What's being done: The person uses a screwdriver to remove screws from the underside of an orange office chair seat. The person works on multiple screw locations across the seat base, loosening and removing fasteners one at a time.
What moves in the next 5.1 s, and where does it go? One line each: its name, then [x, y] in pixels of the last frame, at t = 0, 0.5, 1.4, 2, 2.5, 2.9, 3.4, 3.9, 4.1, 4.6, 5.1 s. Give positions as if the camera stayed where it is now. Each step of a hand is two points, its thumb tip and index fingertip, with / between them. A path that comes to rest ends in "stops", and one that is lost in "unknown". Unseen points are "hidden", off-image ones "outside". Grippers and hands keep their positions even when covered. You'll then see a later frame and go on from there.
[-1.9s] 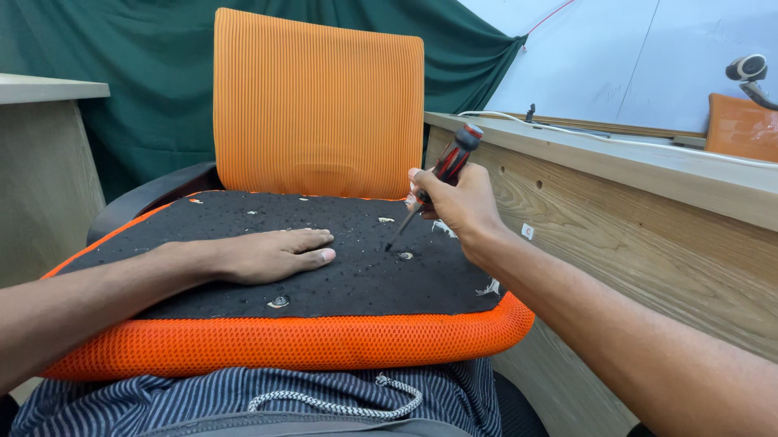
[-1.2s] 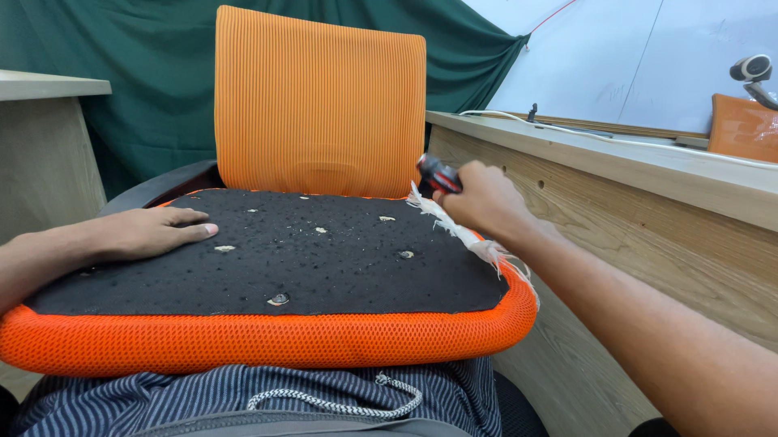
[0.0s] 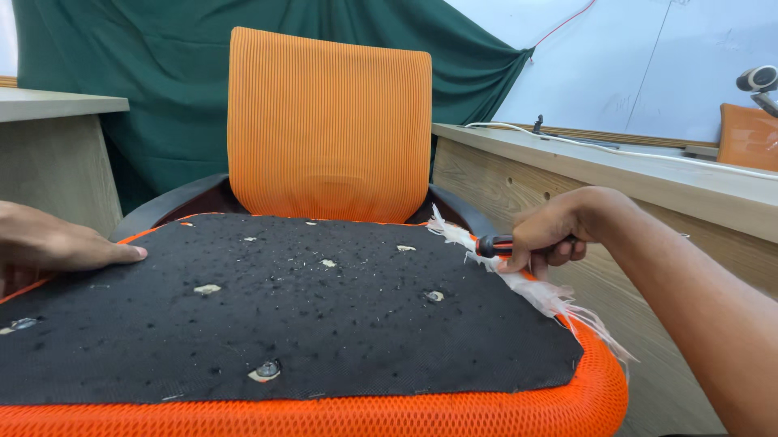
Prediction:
red and black screwdriver: [498, 245] [476, 226] [418, 191] [440, 205] [395, 200] [331, 212] [401, 215] [414, 230] [408, 225] [357, 224] [327, 211]
orange chair seat with black underside: [289, 310] [290, 303] [286, 330] [290, 336] [282, 340] [286, 339] [273, 335] [287, 324] [288, 314] [292, 303] [292, 303]
left hand: [142, 252]/[115, 268] [164, 230]/[142, 249] [306, 246]/[296, 239] [299, 259]/[300, 253] [236, 295]/[271, 279] [179, 308]/[210, 299] outside/[260, 348] [230, 435]/[285, 327] [241, 402]/[291, 312] [274, 346]/[299, 301] [295, 320]/[310, 303]
right hand: [516, 269]/[538, 268] [468, 249]/[495, 255] [405, 135]/[405, 178] [416, 190]/[426, 219] [358, 188]/[379, 223] [290, 205]/[311, 246] [355, 203]/[377, 243] [387, 211]/[392, 245] [378, 213]/[388, 244] [321, 214]/[336, 252] [285, 210]/[310, 242]

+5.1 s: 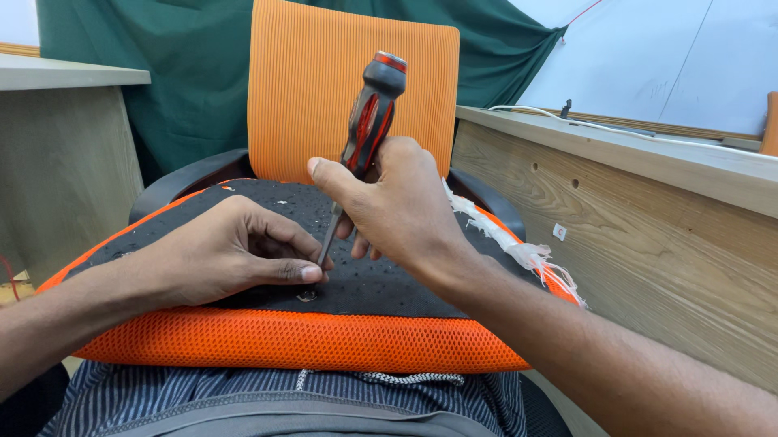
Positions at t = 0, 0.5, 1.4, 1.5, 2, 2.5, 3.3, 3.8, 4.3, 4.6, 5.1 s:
red and black screwdriver: [355, 168] [333, 166] [322, 165] [319, 164] [315, 163] [327, 118] [310, 163] [310, 162] [314, 164] [308, 158] [309, 151]
left hand: [319, 276]/[332, 263] [304, 278]/[318, 264] [303, 248]/[335, 251] [309, 251]/[333, 259] [314, 258]/[326, 261] [321, 257]/[336, 259] [314, 263]/[329, 266] [315, 263]/[328, 260] [310, 237]/[323, 245] [310, 245]/[315, 239] [317, 237]/[324, 238]
right hand: [315, 164]/[336, 199] [296, 125]/[325, 151] [299, 164]/[305, 169] [303, 161]/[304, 172] [301, 163]/[296, 164] [283, 75]/[306, 130] [253, 88]/[281, 123] [252, 79]/[283, 104] [260, 83]/[298, 109] [280, 131]/[291, 131] [317, 142]/[316, 140]

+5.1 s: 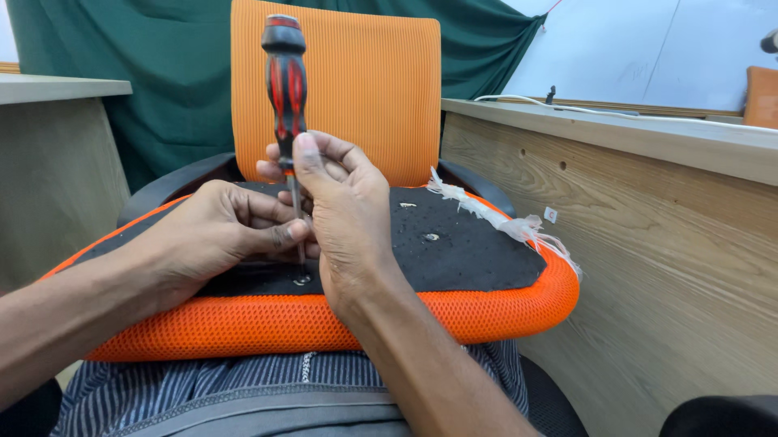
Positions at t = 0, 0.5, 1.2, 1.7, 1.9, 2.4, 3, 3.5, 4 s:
red and black screwdriver: [291, 146] [310, 146] [309, 148] [309, 148] [317, 151] [321, 151] [309, 145] stops
left hand: [305, 232]/[312, 233] [313, 232]/[313, 235] [316, 235]/[319, 242] [307, 243]/[314, 240] [305, 240]/[311, 241] [308, 242]/[324, 232] [312, 249]/[315, 246] [305, 245]/[314, 240] [312, 246]/[319, 252]
right hand: [297, 135]/[298, 135] [305, 151]/[286, 141] [305, 147]/[302, 136] [293, 150]/[300, 132] [301, 149]/[302, 139] [297, 145]/[288, 150] [291, 140]/[302, 124] [290, 144]/[292, 144] [301, 148]/[302, 132]

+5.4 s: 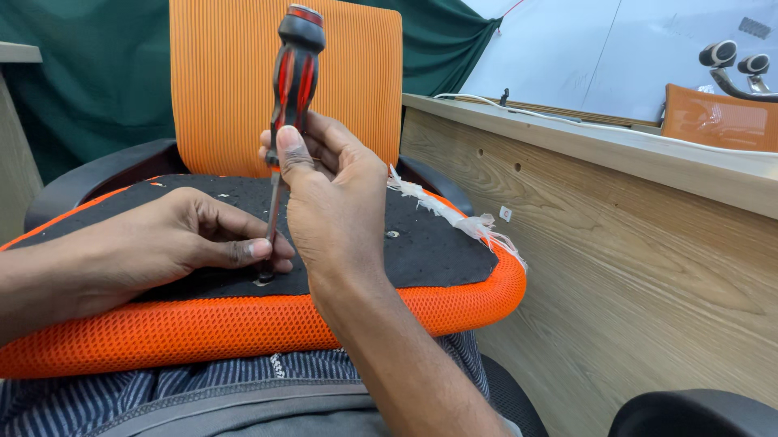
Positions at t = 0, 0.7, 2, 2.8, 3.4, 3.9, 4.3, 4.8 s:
red and black screwdriver: [284, 136] [280, 136] [286, 140] [293, 140] [292, 136] [299, 137] [292, 135] [300, 138]
left hand: [270, 241]/[279, 252] [267, 241]/[282, 253] [269, 243]/[284, 253] [263, 260]/[286, 250] [279, 279]/[247, 287] [279, 281]/[258, 288] stops
right hand: [282, 127]/[277, 114] [272, 133]/[272, 120] [272, 143]/[279, 130] [281, 137]/[290, 122] [284, 132]/[285, 109] [288, 137]/[291, 124] [281, 131]/[286, 118] [283, 140]/[292, 123]

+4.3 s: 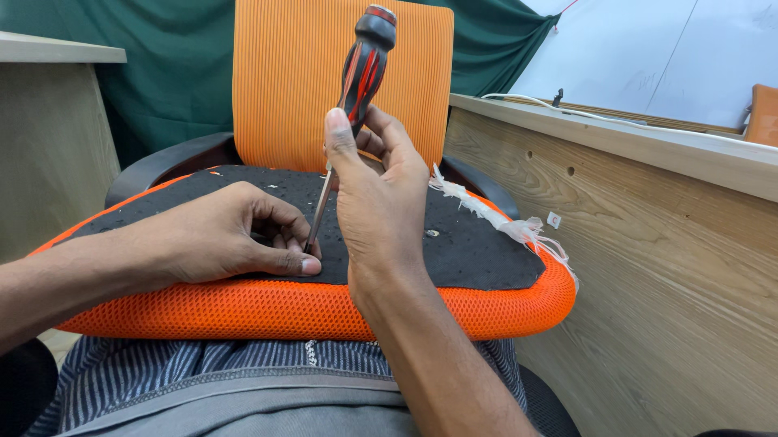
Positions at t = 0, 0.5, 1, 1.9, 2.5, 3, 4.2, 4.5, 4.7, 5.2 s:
red and black screwdriver: [348, 126] [355, 130] [356, 130] [362, 137] [365, 133] [350, 125] [356, 130] [341, 120] [341, 119] [356, 126]
right hand: [339, 122]/[342, 110] [339, 131]/[347, 114] [354, 127]/[351, 109] [372, 119]/[356, 112] [354, 127]/[347, 125] [344, 127]/[347, 105] [342, 129]/[347, 115] [340, 124]/[341, 109] [335, 122]/[338, 107] [357, 118]/[353, 109]

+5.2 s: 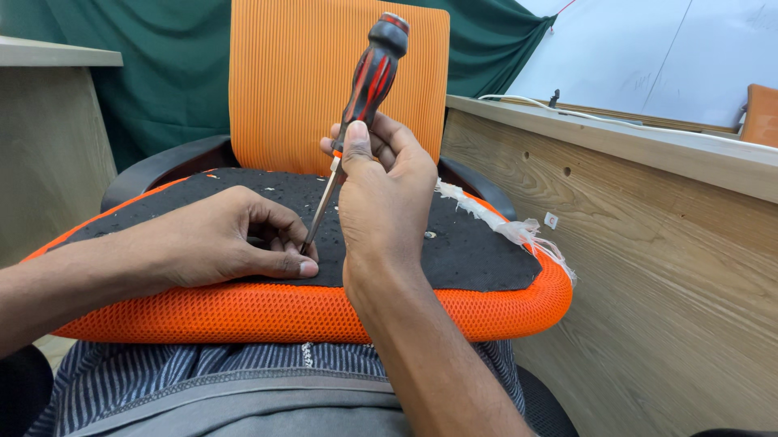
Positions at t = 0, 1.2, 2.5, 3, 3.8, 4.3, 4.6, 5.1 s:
red and black screwdriver: [353, 129] [347, 122] [343, 120] [353, 127] [349, 123] [342, 122] [336, 120] [351, 126]
right hand: [354, 122]/[350, 112] [347, 118]/[344, 106] [339, 112]/[337, 98] [359, 116]/[348, 106] [344, 124]/[349, 103] [341, 121]/[339, 105] [333, 121]/[334, 105] [329, 119]/[325, 117]

